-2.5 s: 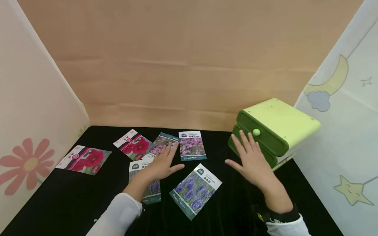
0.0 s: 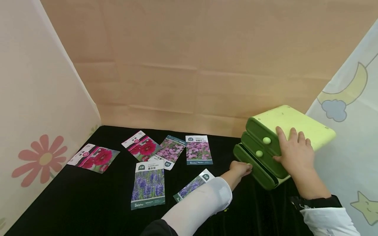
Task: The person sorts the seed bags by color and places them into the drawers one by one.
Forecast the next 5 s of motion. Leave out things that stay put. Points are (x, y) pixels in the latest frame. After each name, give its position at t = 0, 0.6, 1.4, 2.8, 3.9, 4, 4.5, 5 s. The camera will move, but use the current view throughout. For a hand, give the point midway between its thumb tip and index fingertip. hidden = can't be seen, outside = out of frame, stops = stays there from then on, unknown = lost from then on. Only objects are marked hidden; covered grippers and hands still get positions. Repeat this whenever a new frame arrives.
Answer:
green bottom drawer with knob: (255, 167) (251, 170) (244, 173) stops
purple lavender seed packet: (194, 186) (194, 186) (194, 186) (194, 186) (202, 203) (202, 202) (202, 202) (193, 197)
left hand: (255, 167) (246, 173) (232, 182) (204, 184) (201, 191) (203, 193) (202, 197) (198, 187)

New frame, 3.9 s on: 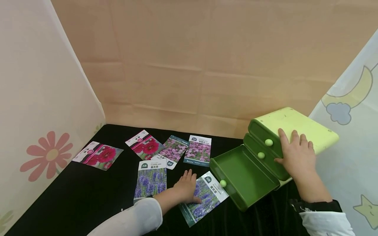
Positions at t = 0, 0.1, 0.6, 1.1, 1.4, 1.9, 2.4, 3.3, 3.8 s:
purple lavender seed packet: (204, 199) (205, 198) (204, 198) (196, 192) (196, 183) (197, 158) (198, 157) (204, 162) (207, 162)
left hand: (202, 191) (204, 192) (203, 197) (199, 187) (199, 182) (193, 169) (195, 168) (197, 171) (195, 168)

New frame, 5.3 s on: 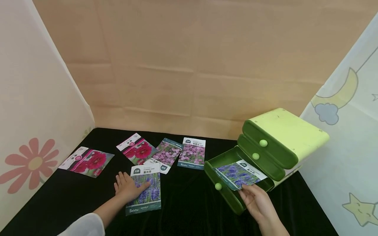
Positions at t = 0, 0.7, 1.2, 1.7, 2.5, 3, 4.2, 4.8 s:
purple lavender seed packet: (145, 189) (144, 189) (144, 190) (144, 188) (146, 183) (157, 177) (189, 190) (190, 192)
left hand: (138, 179) (138, 181) (138, 182) (139, 178) (143, 173) (152, 165) (187, 175) (188, 176)
right hand: (246, 184) (248, 181) (253, 183) (256, 183) (260, 182) (256, 170) (203, 190) (200, 195)

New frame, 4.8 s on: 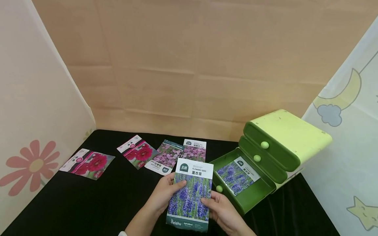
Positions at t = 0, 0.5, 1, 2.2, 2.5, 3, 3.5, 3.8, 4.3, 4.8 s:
green bottom drawer with knob: (241, 181) (241, 181) (241, 181) (241, 181) (241, 181) (233, 186) stops
purple lavender seed packet: (191, 195) (192, 195) (195, 193) (244, 177) (240, 175) (238, 174) (237, 172) (237, 172) (235, 174) (240, 175)
left hand: (189, 179) (190, 180) (188, 177) (212, 192) (222, 192) (225, 192) stops
right hand: (201, 197) (201, 198) (206, 196) (253, 175) (253, 179) (253, 177) (247, 176) (247, 175) (255, 179) (257, 181)

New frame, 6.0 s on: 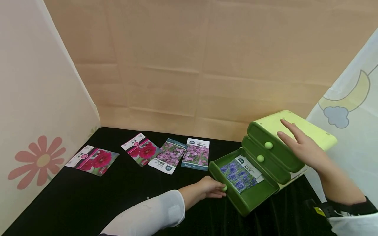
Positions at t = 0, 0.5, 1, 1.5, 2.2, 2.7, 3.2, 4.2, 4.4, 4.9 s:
green bottom drawer with knob: (242, 182) (246, 178) (251, 175) (255, 172) (257, 171) (260, 175) (264, 179) (264, 179) (264, 179) hidden
left hand: (229, 190) (236, 185) (247, 179) (255, 171) (258, 172) unknown
right hand: (285, 126) (293, 129) (292, 130) unknown

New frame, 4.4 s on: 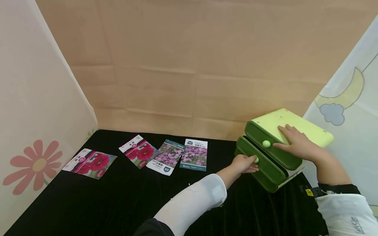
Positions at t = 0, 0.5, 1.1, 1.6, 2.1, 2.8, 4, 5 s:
green middle drawer with knob: (261, 161) (259, 164) (255, 167) (252, 168) stops
left hand: (262, 162) (255, 166) (248, 173) (242, 177) (239, 180) (222, 170) (169, 153) (167, 150)

